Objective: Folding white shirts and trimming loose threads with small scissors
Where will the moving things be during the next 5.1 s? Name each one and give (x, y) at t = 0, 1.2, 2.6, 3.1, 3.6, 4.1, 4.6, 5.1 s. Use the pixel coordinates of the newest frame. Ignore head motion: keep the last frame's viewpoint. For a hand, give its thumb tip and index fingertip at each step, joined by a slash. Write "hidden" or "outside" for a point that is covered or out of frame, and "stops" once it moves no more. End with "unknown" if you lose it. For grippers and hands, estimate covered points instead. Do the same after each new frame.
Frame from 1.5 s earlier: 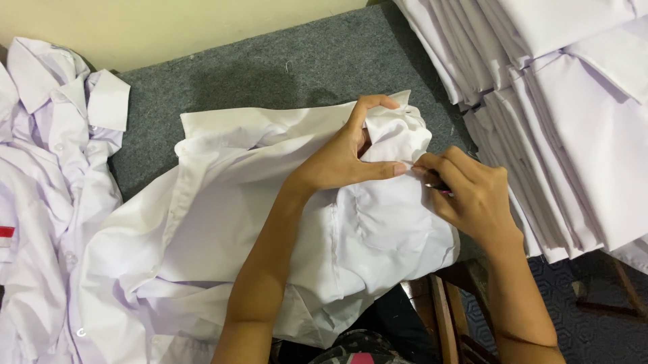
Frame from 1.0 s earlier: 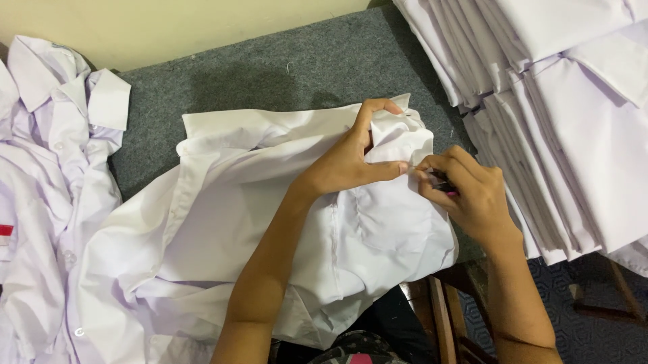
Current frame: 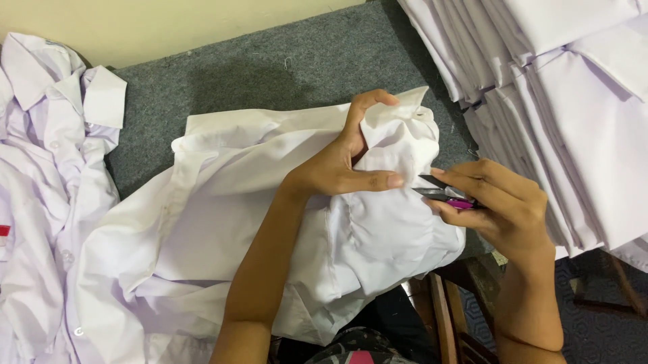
white collared shirt: (271, 217) (272, 219) (272, 218) (269, 219) (300, 223) (300, 248) stops
pink and black thread snips: (451, 197) (454, 197) (452, 183) (507, 133) (458, 160) (491, 177) (509, 226) (533, 167)
left hand: (397, 180)/(394, 103) (402, 175)/(390, 97) (406, 184)/(405, 114) (377, 165)/(392, 111) (345, 198)/(377, 133) (329, 116)/(336, 100) (391, 151)/(392, 147) (387, 130)/(389, 141)
right hand: (428, 202)/(438, 175) (438, 206)/(438, 178) (435, 186)/(439, 165) (490, 137)/(487, 116) (412, 158)/(438, 167) (428, 181)/(474, 187) (446, 242)/(504, 236) (503, 161)/(493, 156)

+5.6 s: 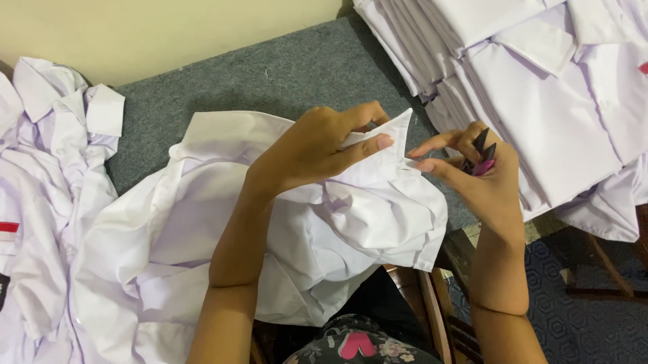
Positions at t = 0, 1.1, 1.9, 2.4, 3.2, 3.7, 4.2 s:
white collared shirt: (289, 214) (292, 195) (261, 203) (261, 189) (226, 188) (216, 191) (253, 217)
pink and black thread snips: (482, 158) (464, 168) (415, 171) (440, 142) (367, 53) (332, 73) (406, 177)
left hand: (384, 138)/(382, 126) (326, 86)/(313, 90) outside (54, 25)/(57, 37) (57, 25)/(70, 58) (70, 22)/(84, 41) (249, 94)/(312, 88)
right hand: (420, 162)/(469, 165) (413, 191)/(460, 176) (398, 189)/(395, 177) (407, 157)/(417, 144) (320, 67)/(360, 69) (288, 79)/(302, 72) (359, 179)/(398, 184)

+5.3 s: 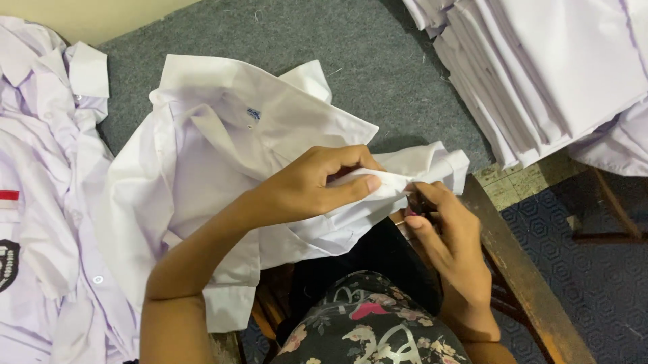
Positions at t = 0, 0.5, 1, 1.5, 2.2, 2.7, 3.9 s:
pink and black thread snips: (418, 205) (411, 221) (405, 216) (409, 215) (409, 215) (408, 214) (410, 209)
left hand: (372, 184)/(379, 185) (366, 198)/(364, 166) (364, 194)/(365, 166) (364, 189)/(357, 163) (369, 188)/(358, 169) (369, 190)/(360, 170) (370, 193)/(363, 173)
right hand: (411, 213)/(412, 184) (392, 224)/(408, 208) (388, 215)/(402, 203) (394, 218)/(409, 206) (394, 219)/(409, 207) (395, 219)/(409, 206) (398, 212)/(416, 208)

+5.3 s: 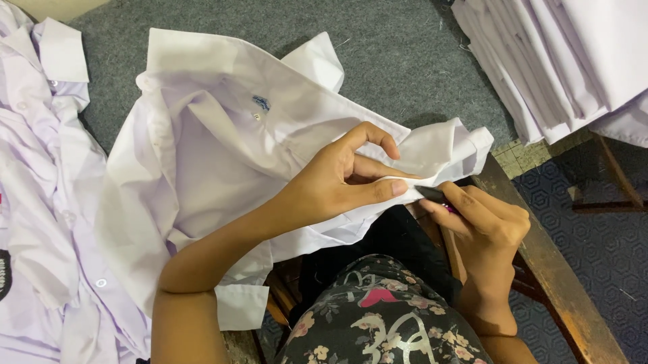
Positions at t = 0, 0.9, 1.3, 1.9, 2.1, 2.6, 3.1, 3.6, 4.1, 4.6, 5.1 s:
white collared shirt: (258, 170) (258, 175) (261, 175) (259, 171) (257, 172) (235, 171) (219, 164) stops
pink and black thread snips: (435, 197) (469, 195) (465, 192) (464, 159) (441, 112) (450, 141) (392, 200) stops
left hand: (402, 188)/(392, 165) (403, 189)/(393, 161) (403, 206)/(398, 160) (398, 184)/(403, 161) (380, 161)/(376, 145) (375, 139)/(372, 123) (352, 153)/(362, 156) (352, 161)/(356, 173) (354, 163)/(359, 180) stops
right hand: (425, 200)/(439, 188) (426, 184)/(443, 199) (428, 177)/(434, 202) (414, 144)/(425, 160) (384, 107)/(401, 124) (463, 127)/(406, 150) (381, 194)/(372, 241) (377, 197)/(379, 248) (382, 200)/(384, 251) stops

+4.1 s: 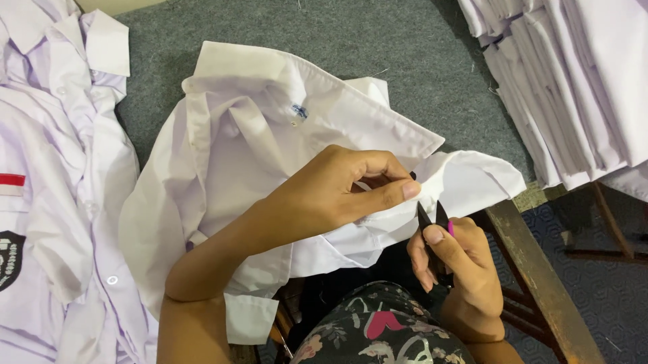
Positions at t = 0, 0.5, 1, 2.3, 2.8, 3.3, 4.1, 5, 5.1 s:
left hand: (414, 189)/(410, 206) (415, 193)/(409, 209) (415, 192)/(412, 207) (416, 188)/(415, 198) (416, 188)/(403, 208) (417, 191)/(408, 209) (415, 196)/(418, 204) (417, 209)/(429, 183) (417, 210)/(429, 183)
right hand: (427, 227)/(419, 277) (426, 228)/(419, 277) (423, 226)/(419, 275) (424, 226)/(420, 272) (427, 228)/(422, 275) (422, 226)/(416, 270) (438, 227)/(418, 266) (448, 207)/(444, 257) (450, 209)/(442, 257)

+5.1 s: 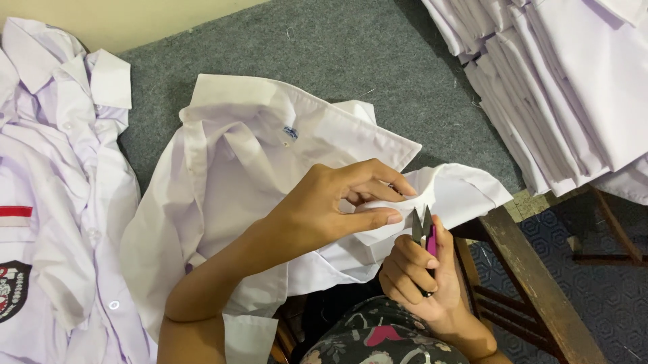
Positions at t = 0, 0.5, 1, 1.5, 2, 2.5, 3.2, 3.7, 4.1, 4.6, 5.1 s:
pink and black thread snips: (424, 235) (422, 235) (477, 240) (446, 262) (490, 236) (458, 262) (460, 250) (470, 239) (474, 227) (491, 224) (479, 231)
left hand: (398, 219)/(409, 193) (400, 221)/(407, 197) (401, 219)/(409, 195) (403, 210)/(400, 182) (403, 199)/(392, 176) (400, 198)/(392, 174) (404, 206)/(390, 180) (403, 212)/(424, 198) (404, 214)/(424, 192) (408, 221)/(408, 211) (408, 225)/(411, 206)
right hand: (437, 217)/(431, 265) (428, 218)/(433, 264) (474, 250)/(438, 241) (415, 217)/(422, 210) (454, 209)/(444, 213) (422, 220)/(428, 219) (415, 215)/(431, 203) (420, 204)/(435, 215) (424, 200)/(428, 202) (441, 211)/(448, 207) (423, 212)/(440, 224)

